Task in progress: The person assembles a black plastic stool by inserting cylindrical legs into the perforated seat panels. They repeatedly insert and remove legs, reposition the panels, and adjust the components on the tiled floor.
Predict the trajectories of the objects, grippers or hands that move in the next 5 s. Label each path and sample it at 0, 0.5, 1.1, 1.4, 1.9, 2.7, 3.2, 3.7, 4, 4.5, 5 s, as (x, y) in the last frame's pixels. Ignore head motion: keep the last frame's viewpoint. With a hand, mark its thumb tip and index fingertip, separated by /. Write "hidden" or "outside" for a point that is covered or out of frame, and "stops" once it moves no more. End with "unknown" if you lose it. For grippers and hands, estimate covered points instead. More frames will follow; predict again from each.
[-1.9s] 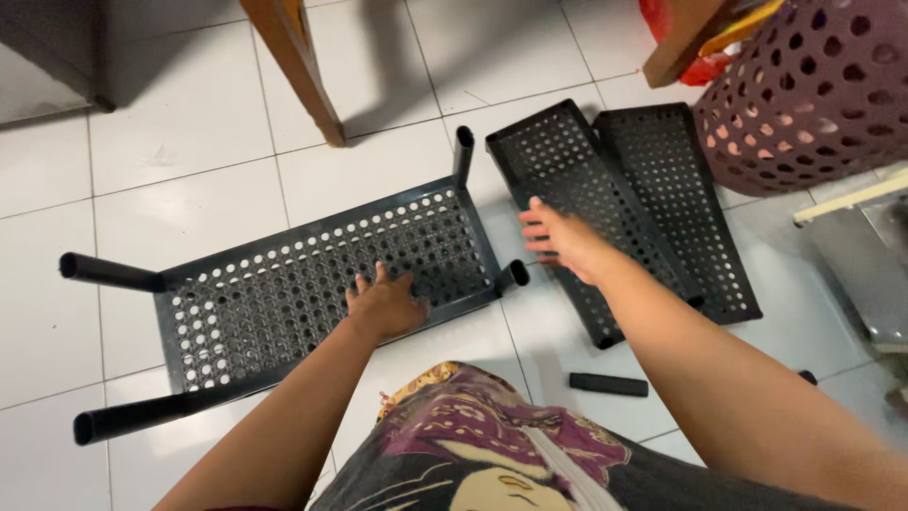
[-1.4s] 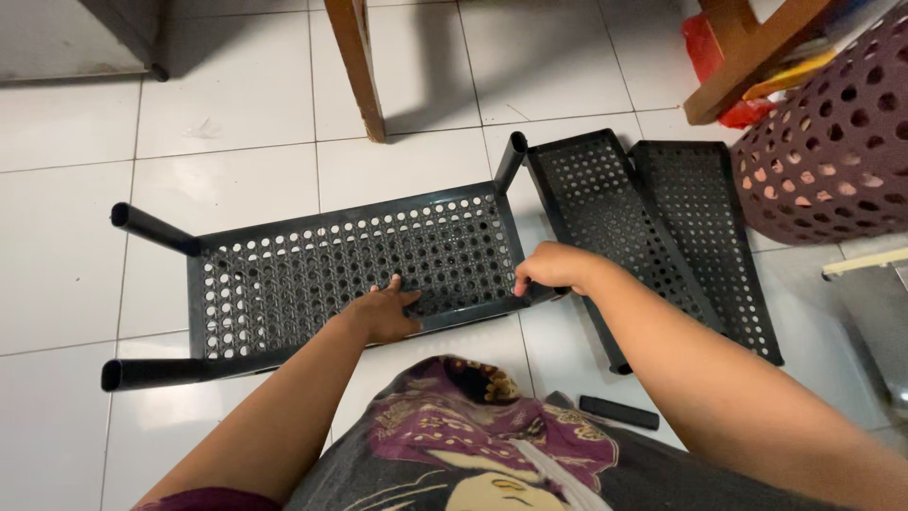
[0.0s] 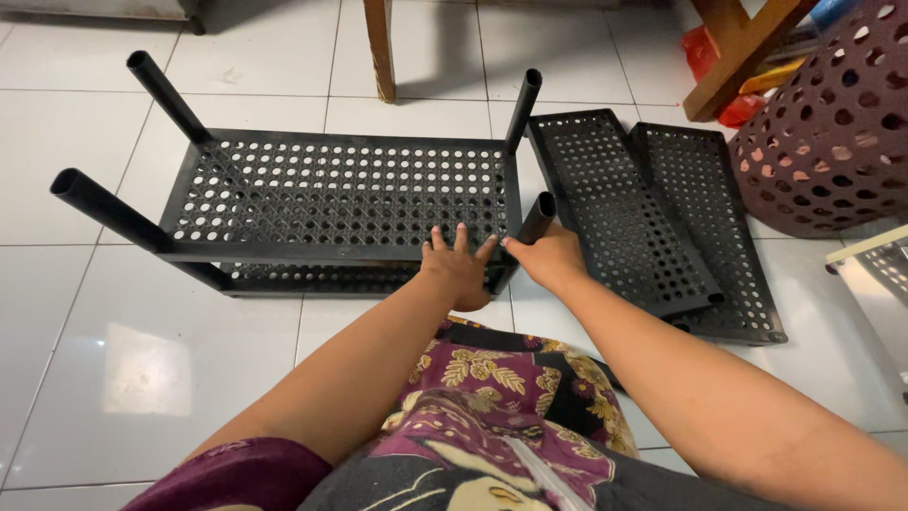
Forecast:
black perforated panel: (343, 196) (347, 191) (339, 203) (335, 205) (362, 204) (343, 210) (336, 206) (339, 205) (338, 206) (342, 205) (348, 199)
black plastic tube leg: (533, 227) (530, 222) (562, 125) (601, 217) (547, 283) stops
black plastic tube leg: (522, 111) (522, 111) (522, 111) (522, 111) (522, 111) (523, 132) (520, 130) (519, 123) (522, 122) (507, 107) (566, 199)
left hand: (487, 298)/(493, 235) (498, 311)/(502, 238) (493, 314)/(500, 242) (488, 308)/(492, 249) (495, 305)/(495, 249) (518, 238)/(496, 185) (515, 241)/(487, 193) (515, 241)/(487, 193) (516, 241)/(488, 191) (518, 238)/(491, 191) (511, 229)/(500, 172)
right hand: (507, 240)/(526, 243) (509, 235)/(523, 242) (540, 149)/(555, 151) (578, 226)/(580, 236) (587, 257)/(609, 248) (503, 160)/(519, 159) (502, 158)/(517, 161) (505, 155)/(518, 165) (507, 156)/(519, 162) (496, 142)/(502, 143) (555, 210)/(555, 220)

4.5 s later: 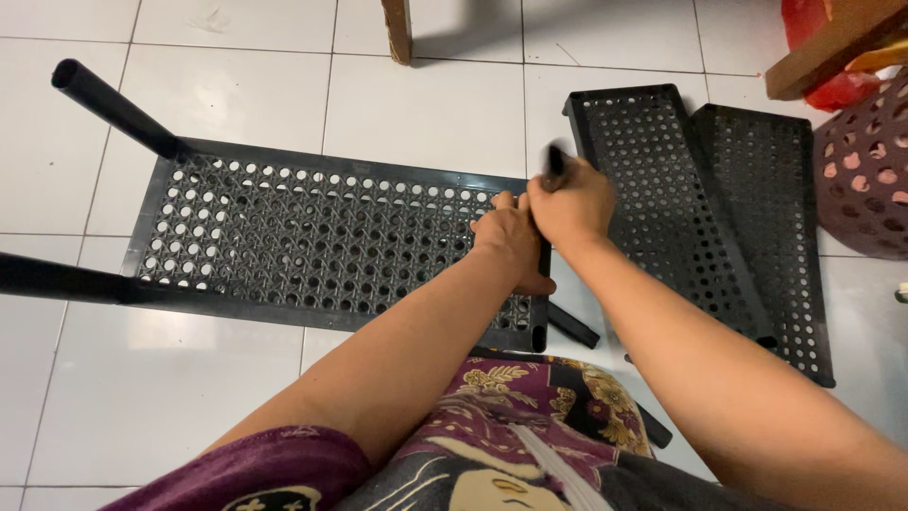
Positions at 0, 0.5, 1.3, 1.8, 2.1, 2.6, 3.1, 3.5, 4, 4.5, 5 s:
black perforated panel: (340, 241) (347, 236) (360, 237) (395, 184) (439, 192) (460, 173) (453, 170) (448, 171) (446, 170) (451, 165) (445, 173)
black perforated panel with legs: hidden hidden (334, 417) (372, 425) outside outside stops
black plastic tube leg: (553, 173) (611, 248) (553, 310) stops
black plastic tube leg: (64, 280) (64, 280) (47, 270) (220, 311) (327, 304) (333, 300) (333, 296) (337, 297) (345, 288) (347, 290) (500, 191)
left hand: (548, 294)/(519, 226) (540, 283)/(532, 206) (99, 257)/(66, 265) (270, 302)/(239, 304) (368, 334)/(342, 286) (377, 330)/(355, 280) (374, 326)/(355, 268) (376, 326)/(356, 262) (375, 320)/(356, 255) (378, 320)/(361, 255) (381, 313)/(352, 254)
right hand: (531, 174)/(537, 173) (591, 235)/(590, 244) (555, 214)/(545, 235) (503, 202)/(512, 190) (357, 338)/(377, 280) (324, 308)/(355, 307) (329, 301)/(349, 300) (334, 298)/(352, 299) (339, 302)/(350, 292) (344, 302)/(354, 295) (478, 207)/(483, 212)

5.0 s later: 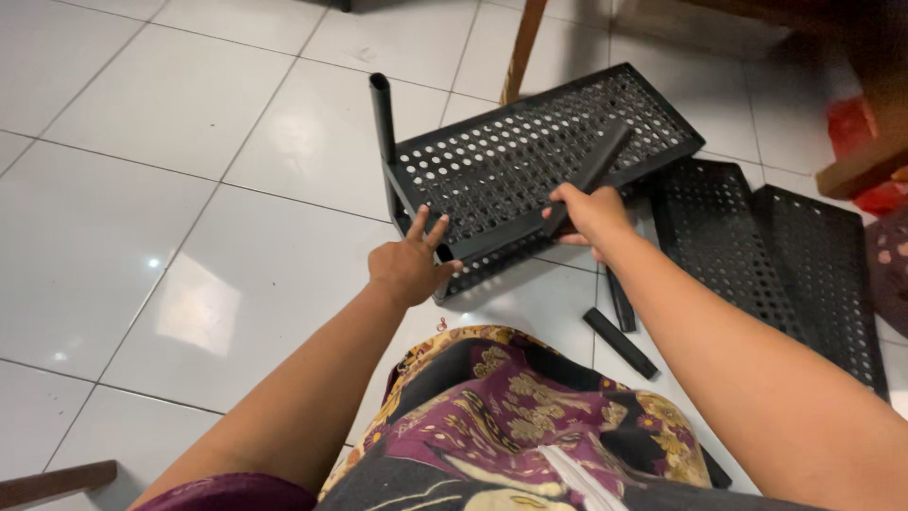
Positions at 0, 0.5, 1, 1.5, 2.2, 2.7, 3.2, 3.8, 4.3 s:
black perforated panel: (543, 156) (539, 153) (588, 166) (600, 170) (602, 163) (597, 166) (592, 172) (549, 174) (465, 182)
black perforated panel with legs: (525, 244) (574, 242) (606, 217) (576, 161) (551, 137) (551, 149) (568, 181) (602, 237) (533, 258)
black plastic tube leg: (587, 177) (661, 304) hidden hidden hidden (651, 293) stops
black plastic tube leg: (383, 118) (383, 118) (383, 118) (442, 155) (437, 153) (433, 152) (512, 125) (714, 322) (712, 304)
left hand: (460, 263)/(445, 211) (433, 235)/(383, 216) (445, 224)/(386, 209) (440, 213)/(432, 199) (440, 213)/(429, 187) (440, 210)/(428, 189) (444, 208)/(422, 202) (470, 239)/(427, 235) (393, 194)/(340, 160)
right hand: (559, 196)/(559, 204) (654, 298)/(664, 299) (468, 197)/(494, 183) (428, 197)/(441, 205) (427, 195)/(441, 196) (422, 190)/(444, 196) (486, 148)/(493, 169) (673, 301)/(672, 303) (641, 263)/(645, 259)

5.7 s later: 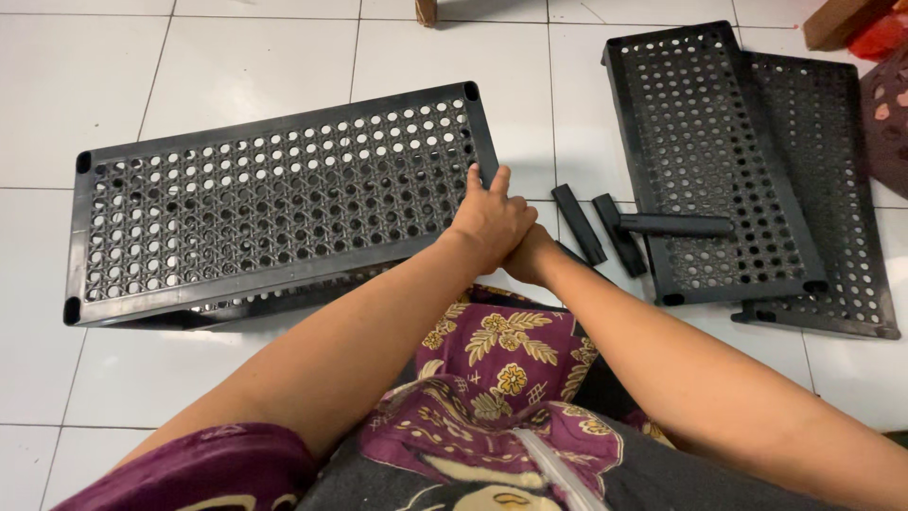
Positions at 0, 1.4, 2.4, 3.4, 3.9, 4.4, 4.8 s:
black perforated panel: (284, 203) (312, 220) (302, 264) (332, 258) (365, 249) (370, 162) (358, 155)
black perforated panel with legs: (305, 291) (337, 293) (330, 291) (356, 281) (388, 271) (397, 247) (385, 246)
left hand: (500, 249)/(523, 214) (539, 229)/(535, 193) (545, 177)/(504, 169) (553, 182)/(531, 178) (554, 251)/(560, 179) (297, 197)/(220, 203) (265, 203)/(287, 210)
right hand: (492, 253)/(490, 238) (544, 259)/(526, 254) (529, 190)/(516, 159) (519, 194)/(511, 176) (556, 175)/(564, 168) (585, 187)/(571, 199) (580, 171)/(550, 198)

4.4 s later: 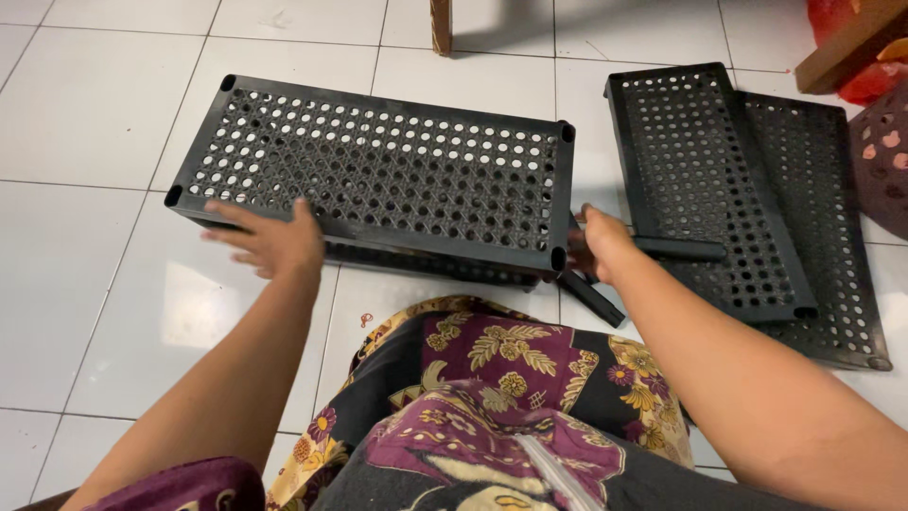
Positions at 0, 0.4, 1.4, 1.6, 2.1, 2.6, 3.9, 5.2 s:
black perforated panel: (376, 173) (363, 166) (472, 117) (471, 117) (465, 129) (492, 120) (521, 150) (478, 135)
black perforated panel with legs: (397, 255) (387, 254) (487, 175) (485, 178) (475, 165) (483, 187) (497, 191) (476, 186)
left hand: (305, 202)/(231, 205) (273, 207)/(293, 215) (403, 269)/(373, 251) (407, 268)/(383, 255) (404, 283)/(383, 268) (355, 237)/(312, 188) (413, 253)/(399, 216) (328, 193)/(316, 192)
right hand: (580, 205)/(567, 217) (576, 190)/(547, 215) (409, 206)/(403, 230) (406, 199)/(400, 227) (418, 205)/(410, 246) (492, 191)/(523, 217) (399, 239)/(391, 216) (435, 187)/(443, 128)

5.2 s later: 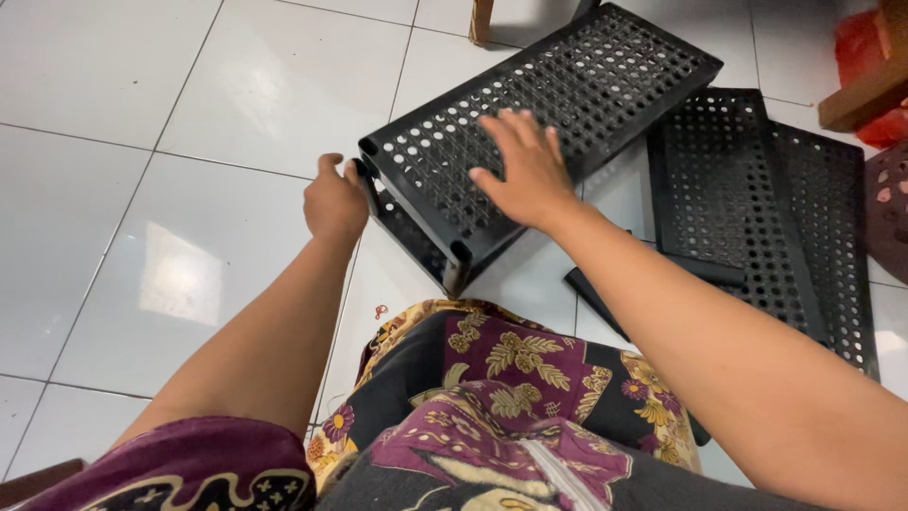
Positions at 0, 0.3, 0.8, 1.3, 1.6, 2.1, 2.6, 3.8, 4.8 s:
black perforated panel: (539, 125) (538, 119) (544, 114) (543, 116) (541, 126) (762, 89) (806, 223) (803, 243) (803, 243)
black perforated panel with legs: (511, 177) (512, 182) (510, 175) (505, 172) (490, 177) (449, 163) (445, 155) (432, 192) (444, 154)
left hand: (361, 167)/(348, 164) (420, 245)/(427, 224) (442, 238)/(418, 220) (427, 240)/(414, 198) (388, 236)/(361, 190) (378, 222)/(344, 165) (531, 161)/(539, 112) (526, 244)/(513, 233) (477, 230)/(446, 214)
right hand: (476, 173)/(492, 113) (542, 161)/(527, 184) (514, 161)/(493, 174) (477, 156)/(460, 165) (519, 151)/(517, 149) (674, 167)/(668, 149) (740, 288)/(742, 280) (570, 231)/(585, 224) (557, 249)/(588, 193)

